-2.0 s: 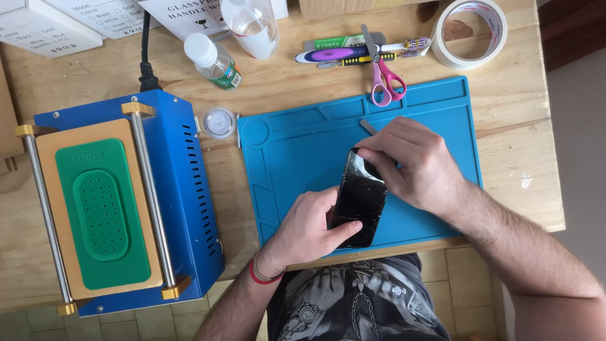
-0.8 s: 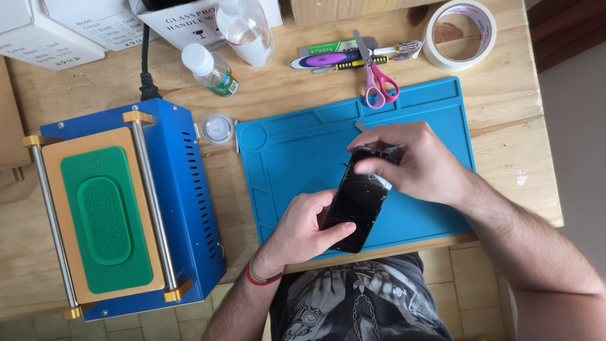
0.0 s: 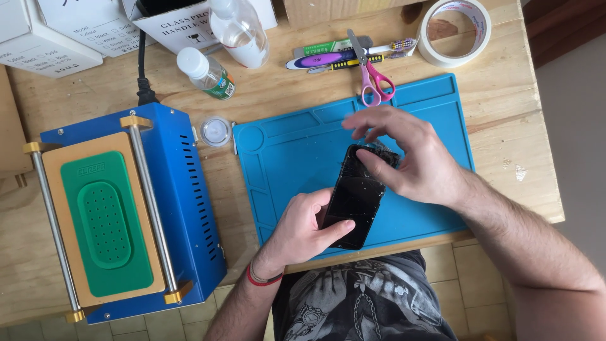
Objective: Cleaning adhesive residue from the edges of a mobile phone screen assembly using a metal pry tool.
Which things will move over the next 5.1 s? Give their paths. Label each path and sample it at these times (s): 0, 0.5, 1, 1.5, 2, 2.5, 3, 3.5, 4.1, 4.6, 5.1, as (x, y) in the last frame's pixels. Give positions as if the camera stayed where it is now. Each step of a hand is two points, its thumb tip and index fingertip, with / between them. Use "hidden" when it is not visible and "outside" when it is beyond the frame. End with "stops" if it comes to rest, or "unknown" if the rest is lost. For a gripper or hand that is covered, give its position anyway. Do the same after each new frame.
cracked black phone screen: (359, 197) (359, 196) (360, 197) (359, 196) (360, 196) (359, 195) (360, 195) (358, 195) (357, 194) (352, 190) (348, 189)
left hand: (346, 221)/(345, 219) (347, 221)/(347, 216) (347, 222)/(348, 215) (345, 222)/(347, 214) (345, 222)/(348, 215) (347, 220)/(349, 213) (347, 221)/(349, 213) (347, 220)/(347, 215) (346, 220)/(349, 210) (349, 217)/(351, 208) (349, 211)/(348, 203)
right hand: (361, 149)/(346, 125) (368, 135)/(351, 138) (359, 133)/(366, 97) (362, 130)/(370, 127) (368, 128)/(374, 120) (358, 139)/(347, 145) (366, 135)/(347, 141) (352, 154)/(347, 144) (362, 137)/(350, 138) (361, 136)/(350, 131) (341, 174)/(345, 136)

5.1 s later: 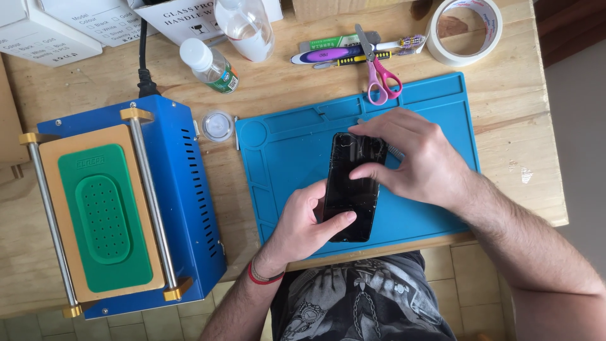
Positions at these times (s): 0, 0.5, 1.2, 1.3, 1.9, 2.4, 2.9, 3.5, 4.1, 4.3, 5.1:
left hand: (354, 210)/(353, 202) (356, 211)/(356, 201) (355, 212)/(355, 200) (356, 212)/(355, 200) (354, 215)/(354, 206) (354, 215)/(351, 207) (347, 217)/(347, 213) (356, 212)/(352, 206) (355, 211)/(354, 203) (354, 212)/(353, 205) (355, 210)/(357, 201)
right hand: (348, 172)/(353, 134) (366, 143)/(351, 128) (370, 140)/(352, 129) (360, 147)/(349, 127) (363, 140)/(363, 136) (354, 175)/(360, 138) (357, 162)/(370, 141) (373, 133)/(372, 132) (366, 148)/(371, 135) (368, 146)/(376, 138) (375, 136)/(375, 134)

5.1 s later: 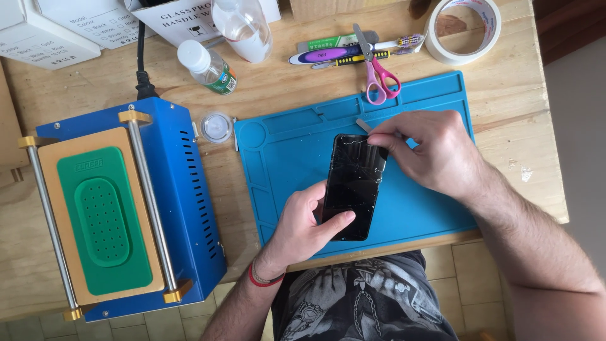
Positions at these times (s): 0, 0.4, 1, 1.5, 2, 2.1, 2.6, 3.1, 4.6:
cracked black phone screen: (354, 188) (354, 190) (356, 191) (335, 193) (313, 201) (326, 203) (340, 215) (342, 147) (374, 110)
left hand: (355, 211)/(356, 201) (353, 214)/(353, 207) (354, 214)/(354, 206) (336, 222)/(336, 204) (319, 227)/(303, 225) (319, 228)/(305, 199) (343, 200)/(317, 141) (325, 160)/(306, 146) (342, 173)/(345, 171)
right hand: (374, 137)/(373, 134) (363, 150)/(367, 136) (366, 140)/(367, 135) (380, 138)/(362, 127) (363, 172)/(356, 147) (378, 141)/(358, 133) (365, 215)/(351, 207) (361, 174)/(368, 158) (380, 147)/(400, 133)

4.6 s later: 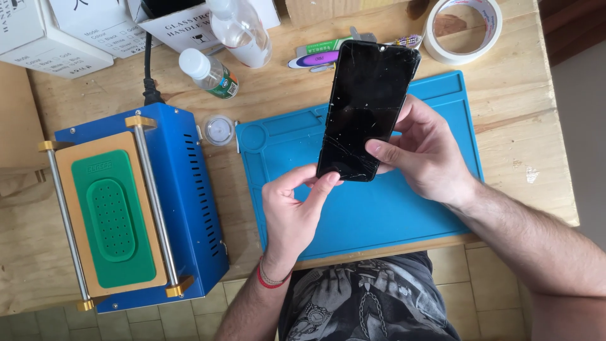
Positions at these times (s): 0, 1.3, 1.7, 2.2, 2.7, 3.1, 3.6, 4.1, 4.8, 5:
cracked black phone screen: (365, 111) (372, 112) (370, 110) (374, 109) (377, 106) (374, 104) (376, 103) (336, 133) (298, 175) (265, 185)
left hand: (334, 173)/(338, 170) (351, 169)/(353, 172) (354, 171)/(355, 174) (365, 176)/(365, 176) (361, 173)/(360, 177) (361, 169)/(358, 181) (374, 188)/(372, 191) (332, 194)/(323, 146) (331, 197)/(319, 182) (306, 196)/(295, 232)
right hand: (372, 147)/(391, 133) (369, 152)/(380, 130) (369, 147)/(381, 128) (372, 147)/(383, 124) (372, 146)/(388, 129) (373, 143)/(389, 124) (376, 141)/(397, 128) (358, 160)/(358, 143) (372, 129)/(365, 134) (361, 140)/(362, 151)

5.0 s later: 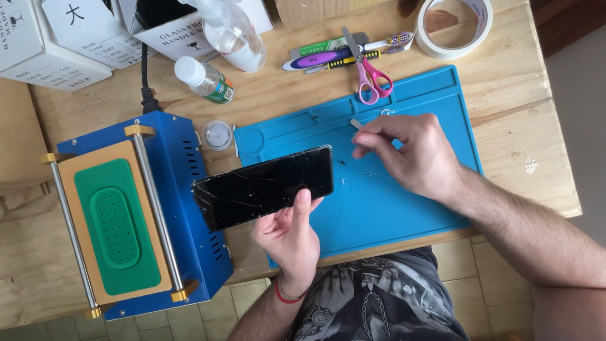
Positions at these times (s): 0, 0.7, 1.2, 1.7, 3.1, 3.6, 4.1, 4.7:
cracked black phone screen: (264, 187) (290, 182) (294, 179) (286, 176) (340, 168) (342, 169) (341, 166) (336, 184)
left hand: (305, 196)/(296, 231) (324, 196)/(304, 233) (327, 196)/(316, 223) (319, 191)/(300, 227) (233, 158)/(211, 139) (323, 177)/(304, 181) (317, 171)/(252, 129) (346, 179)/(287, 133)
right hand: (356, 137)/(358, 149) (352, 155)/(361, 168) (349, 166)/(359, 155) (347, 181)/(350, 148) (346, 162)/(382, 171) (358, 163)/(354, 172) (359, 161)/(347, 163) (348, 172)/(371, 189)

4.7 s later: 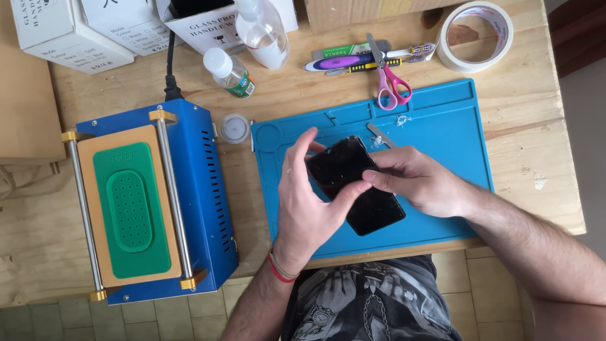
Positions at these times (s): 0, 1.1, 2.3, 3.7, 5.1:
cracked black phone screen: (354, 185) (357, 188) (371, 213) (356, 217) (380, 222)
left hand: (367, 180)/(313, 131) (361, 182)/(353, 168) (371, 185)/(361, 178) (346, 186)/(339, 183) (390, 213)/(388, 201)
right hand: (366, 174)/(387, 193) (365, 175)/(371, 166) (368, 176)/(369, 185) (386, 143)/(377, 140) (410, 194)/(401, 200)

